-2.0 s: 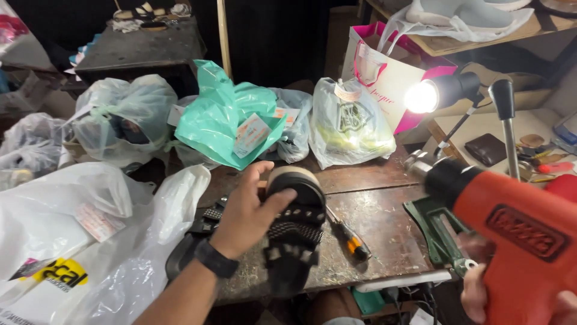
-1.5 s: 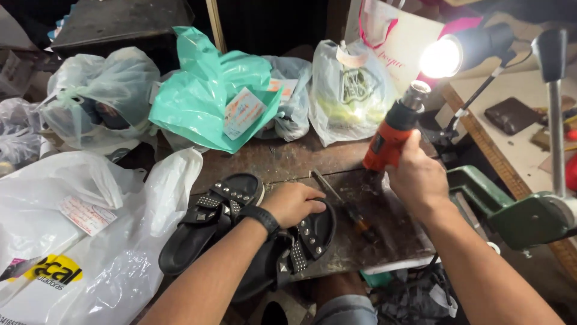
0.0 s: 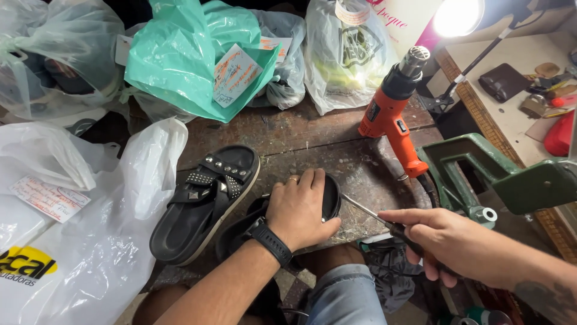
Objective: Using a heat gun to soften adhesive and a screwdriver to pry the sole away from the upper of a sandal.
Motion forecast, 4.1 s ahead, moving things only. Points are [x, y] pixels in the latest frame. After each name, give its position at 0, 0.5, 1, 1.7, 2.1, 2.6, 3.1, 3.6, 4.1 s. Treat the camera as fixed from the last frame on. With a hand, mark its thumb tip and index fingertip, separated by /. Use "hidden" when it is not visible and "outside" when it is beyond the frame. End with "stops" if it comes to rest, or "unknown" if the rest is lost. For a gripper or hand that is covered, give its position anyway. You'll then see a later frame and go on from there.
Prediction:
black studded sandal: [279, 221] [279, 220] [277, 214] [301, 199] stops
screwdriver with orange and black handle: [393, 227] [385, 223] [387, 236] [395, 243] [391, 264] [400, 249] [373, 271] [397, 247] [371, 271]
left hand: [340, 221]/[319, 170] [340, 223]/[322, 174] [327, 240]/[333, 186] [318, 251]/[339, 189] [321, 251]/[339, 192] [316, 251]/[338, 193] [318, 250]/[339, 191] stops
right hand: [415, 229]/[374, 215] [384, 227]/[363, 209] [403, 264]/[380, 232] [427, 255]/[387, 242] [412, 295]/[387, 259] [447, 262]/[381, 247] [383, 296]/[371, 265] [435, 265]/[376, 245] [381, 298]/[368, 264]

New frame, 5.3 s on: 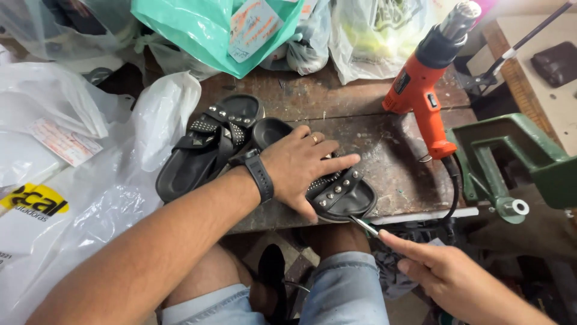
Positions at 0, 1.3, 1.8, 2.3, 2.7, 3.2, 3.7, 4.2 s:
screwdriver with orange and black handle: [388, 240] [405, 222] [394, 229] [372, 249] [395, 227] [393, 224] [370, 243] [397, 217]
left hand: [314, 224]/[358, 158] [311, 220]/[336, 149] [315, 222]/[340, 147] [312, 220]/[339, 148] [310, 218]/[334, 148] [316, 221]/[336, 145] [316, 216]/[335, 143] [316, 212]/[333, 141]
right hand: [402, 265]/[380, 235] [461, 240]/[389, 219] [414, 250]/[381, 226] [379, 273]/[367, 240] [417, 252]/[382, 224] [415, 243]/[378, 219] [372, 266]/[367, 232] [417, 239]/[384, 212]

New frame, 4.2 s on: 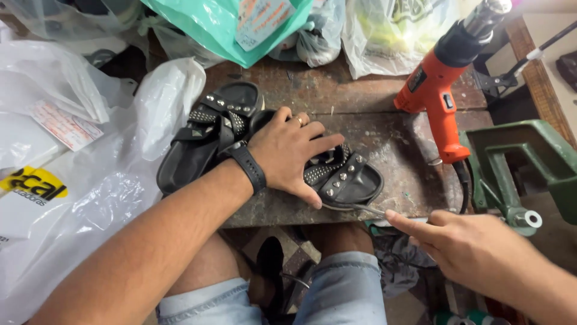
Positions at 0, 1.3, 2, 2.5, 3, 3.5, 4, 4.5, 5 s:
black studded sandal: [317, 161] [317, 160] [316, 160] [315, 159] [309, 164] [337, 174] [318, 149] [325, 158] [282, 149]
screwdriver with orange and black handle: [402, 219] [379, 231] [380, 225] [438, 206] [426, 238] [434, 163] [381, 105] [386, 110] [368, 164]
left hand: [319, 210]/[341, 137] [319, 210]/[340, 137] [322, 210]/[338, 136] [319, 210]/[332, 120] [340, 202]/[344, 110] [376, 198]/[363, 127] [328, 107]/[334, 70] [337, 135]/[336, 102] [282, 95]/[293, 84]
right hand: [422, 244]/[389, 214] [387, 254]/[371, 222] [391, 246]/[370, 217] [441, 241]/[430, 199] [434, 268]/[430, 223] [397, 179]/[410, 165] [358, 129]/[356, 78] [363, 127]/[361, 107] [352, 193]/[358, 153]

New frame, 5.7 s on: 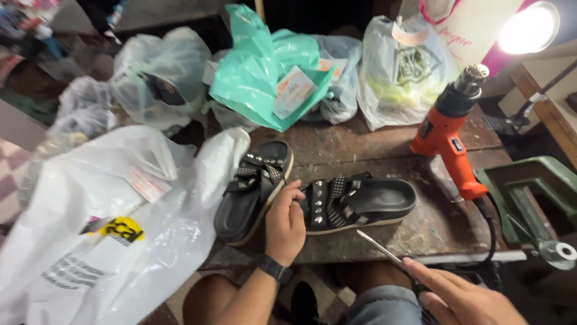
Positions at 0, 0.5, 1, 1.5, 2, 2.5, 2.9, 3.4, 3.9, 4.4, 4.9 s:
black studded sandal: [350, 204] [350, 202] [345, 209] [354, 248] [353, 193] [345, 203] [349, 204] [351, 196] [349, 191] [365, 210] [365, 212]
screwdriver with orange and black handle: [404, 265] [441, 266] [412, 281] [427, 271] [379, 251] [365, 255] [368, 252] [370, 246] [358, 235] [370, 243] [380, 238]
left hand: [294, 204]/[303, 199] [373, 228]/[371, 176] [377, 217]/[374, 175] [390, 218]/[361, 174] [336, 192]/[295, 171] [315, 176]/[304, 170] [328, 178]/[330, 172] [341, 168]/[341, 162] [324, 163]/[327, 161] [333, 174]/[338, 175] [334, 176]/[338, 177]
right hand: [428, 298]/[410, 259] [462, 299]/[438, 256] [423, 294]/[411, 260] [438, 290]/[424, 253] [390, 291]/[382, 252] [388, 288]/[371, 252] [391, 289]/[374, 248] [380, 273]/[371, 235] [368, 259]/[355, 224] [385, 273]/[370, 237] [393, 266]/[376, 233]

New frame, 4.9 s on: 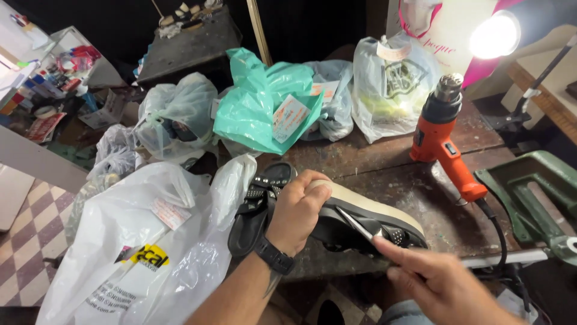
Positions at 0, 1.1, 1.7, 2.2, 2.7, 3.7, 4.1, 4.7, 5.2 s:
black studded sandal: [361, 221] [348, 247] [354, 246] [352, 245] [351, 241] [351, 240] [347, 236] [353, 221] [354, 217]
screwdriver with orange and black handle: [380, 246] [392, 252] [383, 242] [379, 254] [385, 250] [379, 234] [404, 258] [397, 261] [387, 258]
left hand: [327, 189]/[333, 191] [350, 169]/[353, 171] [343, 211]/[331, 194] [340, 215]/[329, 199] [339, 214]/[328, 200] [338, 215]/[327, 204] [356, 212]/[373, 198] [379, 216]/[361, 184] [379, 213]/[363, 188]
right hand: [397, 273]/[376, 241] [400, 278]/[386, 238] [389, 254]/[378, 237] [388, 272]/[377, 246] [393, 274]/[378, 242] [382, 246]/[367, 232] [400, 262]/[395, 244] [402, 272]/[395, 256] [389, 253]/[388, 253]

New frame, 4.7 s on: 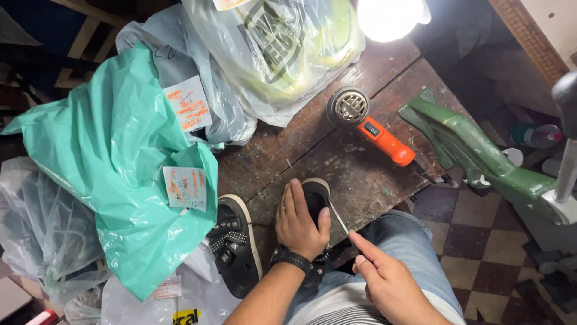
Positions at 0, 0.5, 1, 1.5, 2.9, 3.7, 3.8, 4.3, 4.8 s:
black studded sandal: [308, 233] [307, 230] [306, 226] [306, 230] [302, 227] [300, 225] [302, 227] [301, 225] [304, 222]
screwdriver with orange and black handle: [354, 242] [346, 239] [349, 236] [352, 233] [358, 233] [363, 202] [353, 215] [381, 248] [377, 239]
left hand: [326, 208]/[295, 182] [324, 209]/[298, 183] [323, 208]/[297, 183] [327, 214]/[295, 184] [331, 210]/[300, 188] [330, 209]/[299, 188] [331, 210]/[300, 188] [338, 226]/[323, 196] [339, 223]/[322, 198]
right hand: [361, 259]/[350, 231] [346, 243]/[344, 221] [350, 239]/[344, 217] [349, 230]/[339, 210] [359, 235]/[350, 215] [373, 225]/[350, 202] [357, 227]/[345, 205] [394, 273]/[380, 242] [390, 266]/[372, 236]

